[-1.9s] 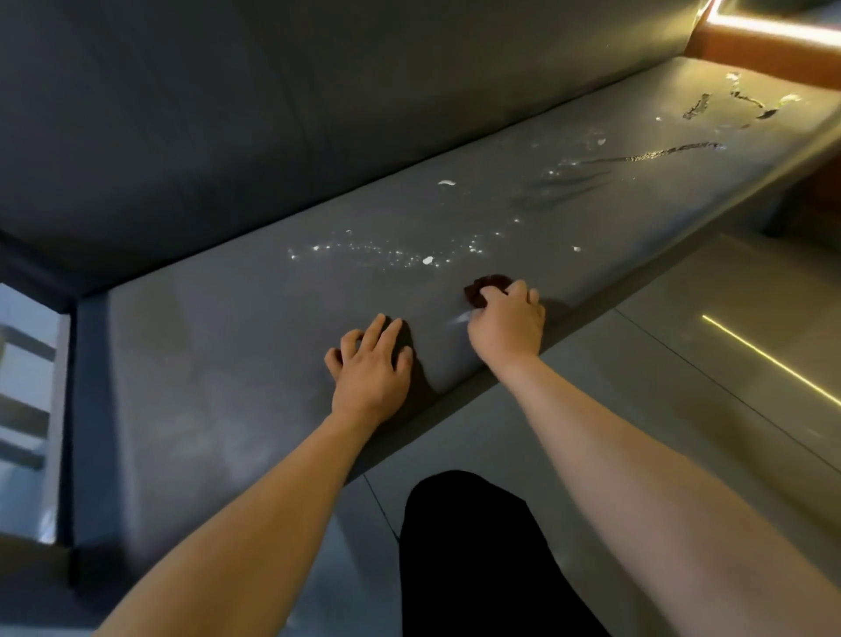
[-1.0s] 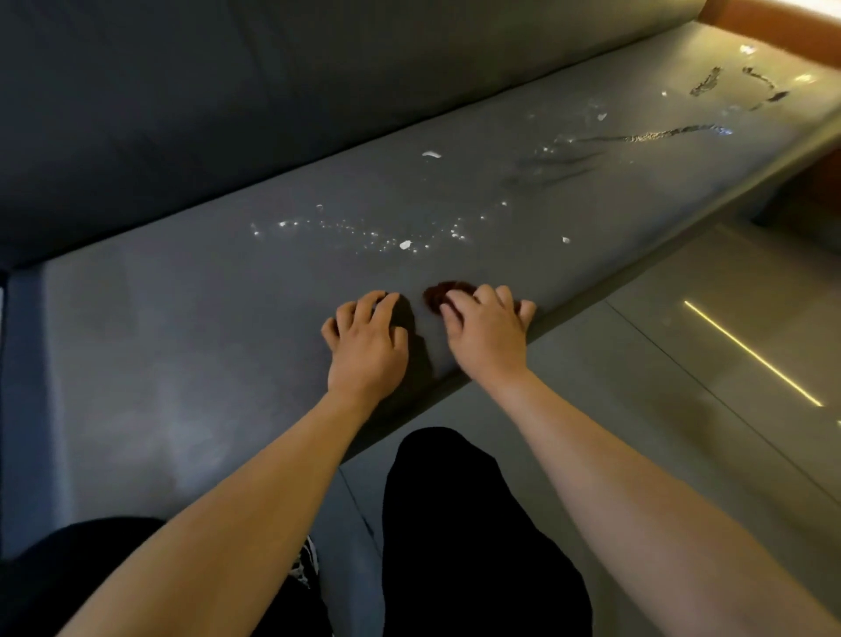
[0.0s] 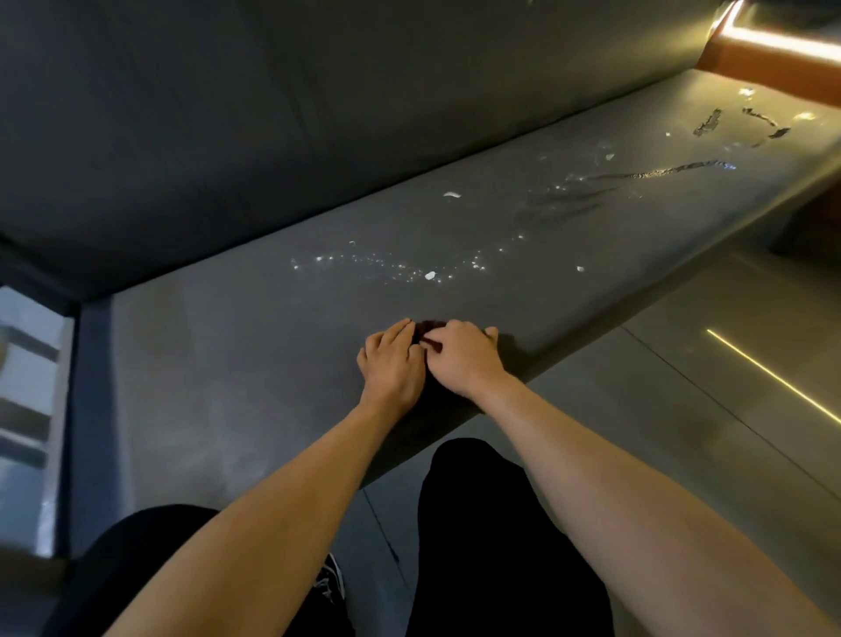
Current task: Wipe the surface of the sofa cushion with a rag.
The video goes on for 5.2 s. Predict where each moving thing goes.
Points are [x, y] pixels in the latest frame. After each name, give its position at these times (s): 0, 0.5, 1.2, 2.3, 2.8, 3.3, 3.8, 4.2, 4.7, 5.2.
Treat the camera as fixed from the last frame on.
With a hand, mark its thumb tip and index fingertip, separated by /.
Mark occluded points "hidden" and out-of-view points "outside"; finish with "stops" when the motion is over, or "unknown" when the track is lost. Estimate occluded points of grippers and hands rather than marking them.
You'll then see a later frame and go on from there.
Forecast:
dark red rag: [428, 334] [382, 320] [305, 327] [275, 246] [277, 240] [302, 241] [348, 254] [299, 230] [318, 244] [363, 256]
left hand: [411, 339]/[415, 320] [364, 304]/[367, 308] [264, 299]/[258, 270] [282, 269]/[285, 254] [281, 260]/[277, 240] [296, 264]/[298, 239] [323, 265]/[340, 252] [290, 248]/[299, 232] [305, 263]/[314, 242] [350, 273]/[369, 261]
right hand: [425, 337]/[424, 350] [380, 298]/[380, 264] [306, 296]/[300, 267] [330, 285]/[329, 269] [330, 282]/[329, 267] [355, 291]/[353, 281] [357, 288]/[354, 274] [351, 287]/[348, 273] [354, 288]/[349, 278] [369, 288]/[358, 294]

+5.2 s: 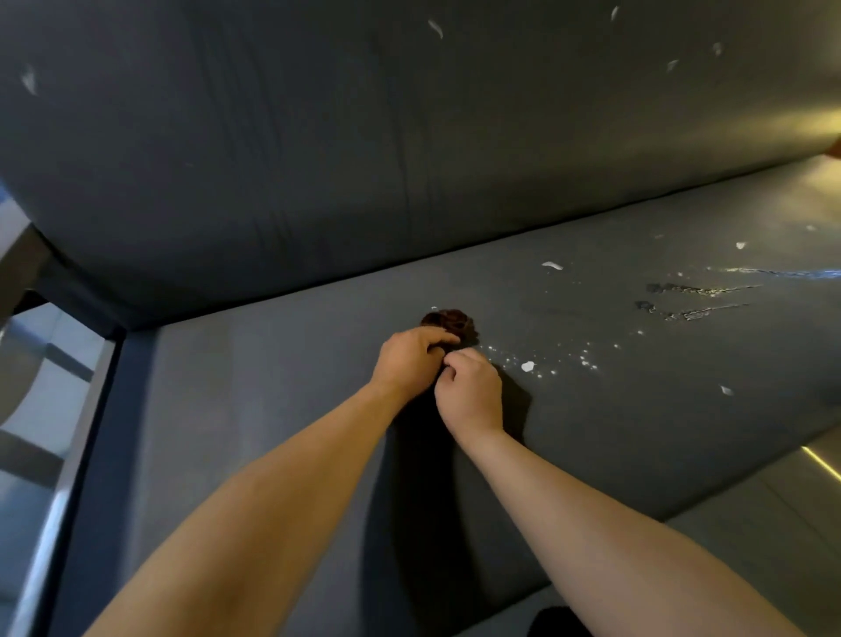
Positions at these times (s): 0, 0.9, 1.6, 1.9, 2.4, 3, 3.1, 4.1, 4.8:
dark red rag: [449, 328] [459, 338] [451, 339] [437, 303] [456, 343] [443, 306] [450, 321] [544, 404] [511, 358]
left hand: [432, 347]/[454, 335] [449, 351]/[455, 328] [434, 344]/[436, 333] [415, 309]/[416, 292] [436, 347]/[442, 340] [423, 319]/[425, 303] [429, 334]/[435, 319] [519, 424]/[539, 369] [460, 392]/[442, 359]
right hand: [453, 372]/[439, 375] [470, 379]/[468, 355] [472, 381]/[468, 359] [473, 378]/[468, 358] [476, 382]/[473, 367] [475, 377]/[471, 365] [478, 376]/[474, 363] [548, 433]/[533, 395] [463, 370]/[458, 362]

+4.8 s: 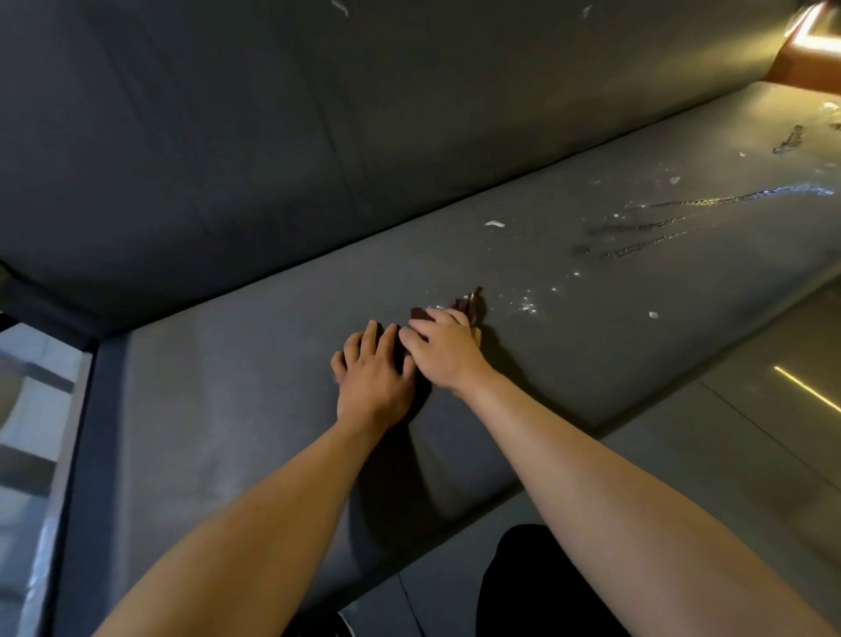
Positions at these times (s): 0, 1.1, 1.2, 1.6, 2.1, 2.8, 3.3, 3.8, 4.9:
dark red rag: [452, 313] [438, 314] [415, 324] [434, 306] [451, 287] [386, 329] [434, 290] [459, 281] [448, 258]
left hand: [408, 350]/[392, 323] [409, 350]/[393, 322] [406, 350]/[393, 322] [401, 351]/[390, 322] [398, 352]/[387, 321] [387, 352]/[372, 315] [390, 354]/[370, 312] [393, 352]/[380, 314] [379, 328]/[367, 301]
right hand: [406, 328]/[406, 324] [434, 327]/[427, 314] [417, 334]/[407, 324] [425, 325]/[426, 303] [453, 307]/[447, 289] [397, 333]/[395, 331] [445, 312]/[436, 296] [460, 308]/[453, 282] [444, 278]/[442, 255]

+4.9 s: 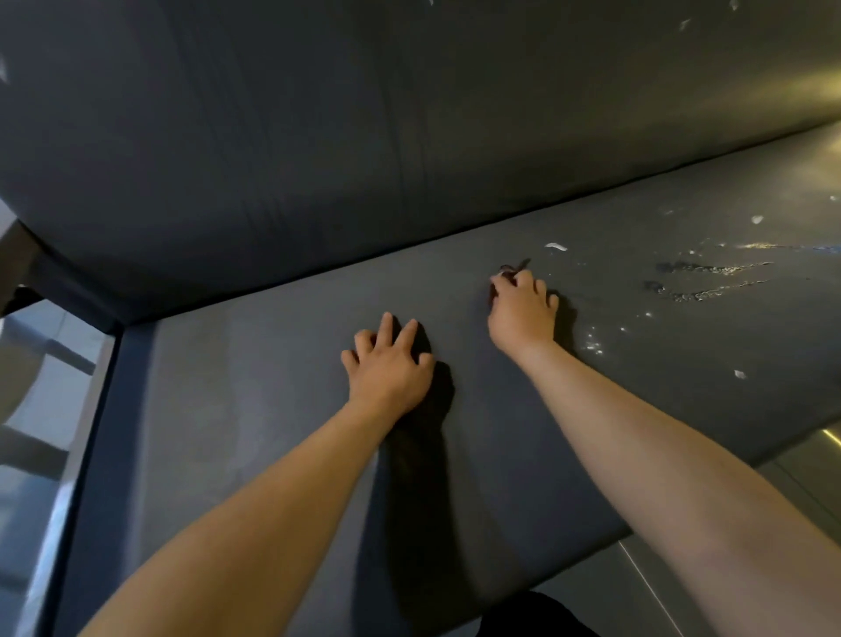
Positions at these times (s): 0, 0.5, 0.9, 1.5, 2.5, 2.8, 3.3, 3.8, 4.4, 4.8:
dark red rag: [506, 280] [469, 271] [426, 333] [474, 384] [748, 474] [693, 498] [671, 476] [627, 396] [577, 321] [686, 376]
left hand: [427, 351]/[415, 318] [421, 349]/[403, 315] [416, 358]/[404, 326] [465, 412]/[463, 386] [662, 487]/[637, 429] [662, 489]/[641, 430] [675, 496]/[641, 440] [646, 448]/[623, 379] [584, 348]/[573, 299] [651, 385]/[671, 361]
right hand: [500, 302]/[499, 276] [473, 291]/[469, 262] [437, 354]/[419, 334] [498, 410]/[472, 386] [735, 510]/[761, 464] [713, 521]/[725, 489] [685, 491]/[677, 470] [638, 409]/[621, 379] [676, 408]/[675, 391] [697, 414]/[686, 395]

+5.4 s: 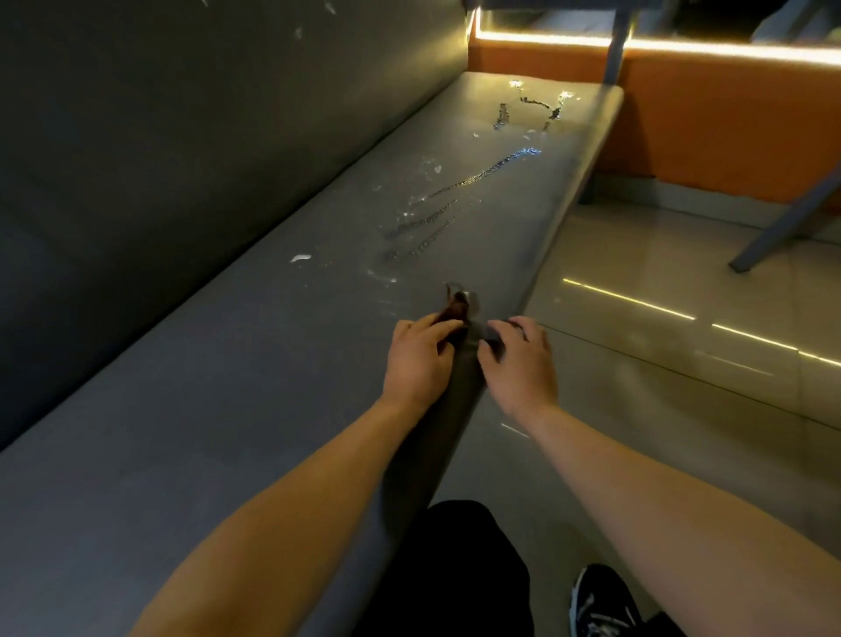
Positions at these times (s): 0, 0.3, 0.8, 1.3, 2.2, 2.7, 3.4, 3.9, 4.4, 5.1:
dark red rag: [455, 315] [398, 297] [524, 342] [513, 295] [438, 304] [437, 293] [458, 287] [471, 286] [459, 293] [436, 310]
left hand: [443, 339]/[456, 316] [397, 315]/[396, 290] [521, 353]/[535, 333] [460, 305]/[468, 280] [423, 321]/[424, 296] [427, 319]/[423, 298] [431, 325]/[421, 299] [432, 326]/[421, 298] [428, 327]/[419, 299] [424, 323]/[420, 300]
right hand: [485, 342]/[491, 324] [483, 341]/[495, 319] [519, 348]/[506, 341] [516, 299]/[524, 280] [440, 318]/[421, 304] [429, 312]/[425, 310] [451, 296]/[444, 291] [463, 291]/[459, 292] [452, 298]/[447, 299] [437, 320]/[429, 314]

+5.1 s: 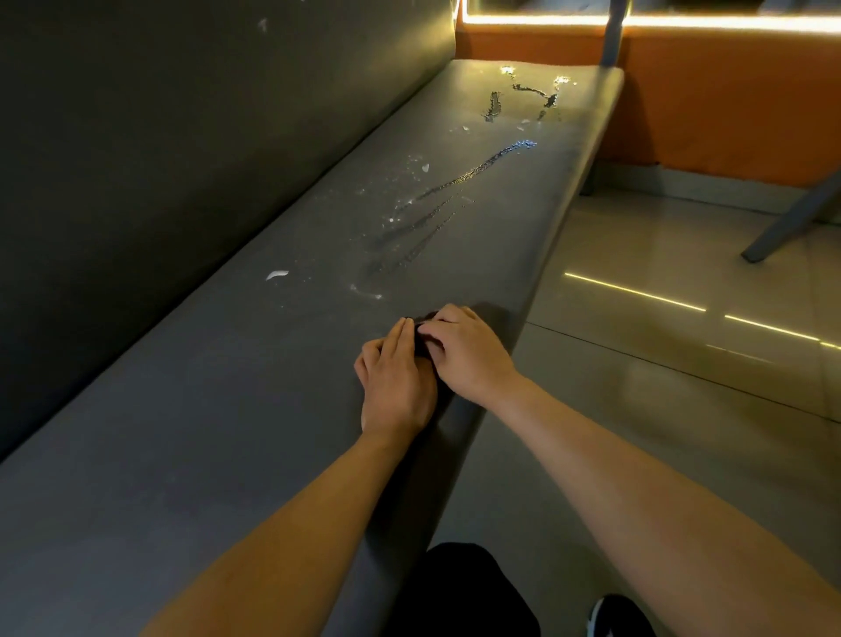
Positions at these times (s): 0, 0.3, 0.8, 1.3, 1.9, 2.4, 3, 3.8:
dark red rag: [426, 330] [474, 290] [488, 303] [491, 333] [516, 359] [466, 323] [313, 382] [252, 366]
left hand: [413, 347]/[408, 319] [417, 351]/[407, 316] [464, 366]/[457, 330] [488, 355]/[477, 324] [483, 361]/[473, 327] [471, 354]/[486, 343] [271, 364]/[293, 366] [228, 371]/[227, 349]
right hand: [427, 342]/[419, 335] [483, 298]/[476, 287] [498, 308]/[491, 297] [503, 340]/[499, 321] [508, 365]/[510, 344] [475, 330]/[470, 299] [339, 351]/[341, 327] [323, 344]/[312, 334]

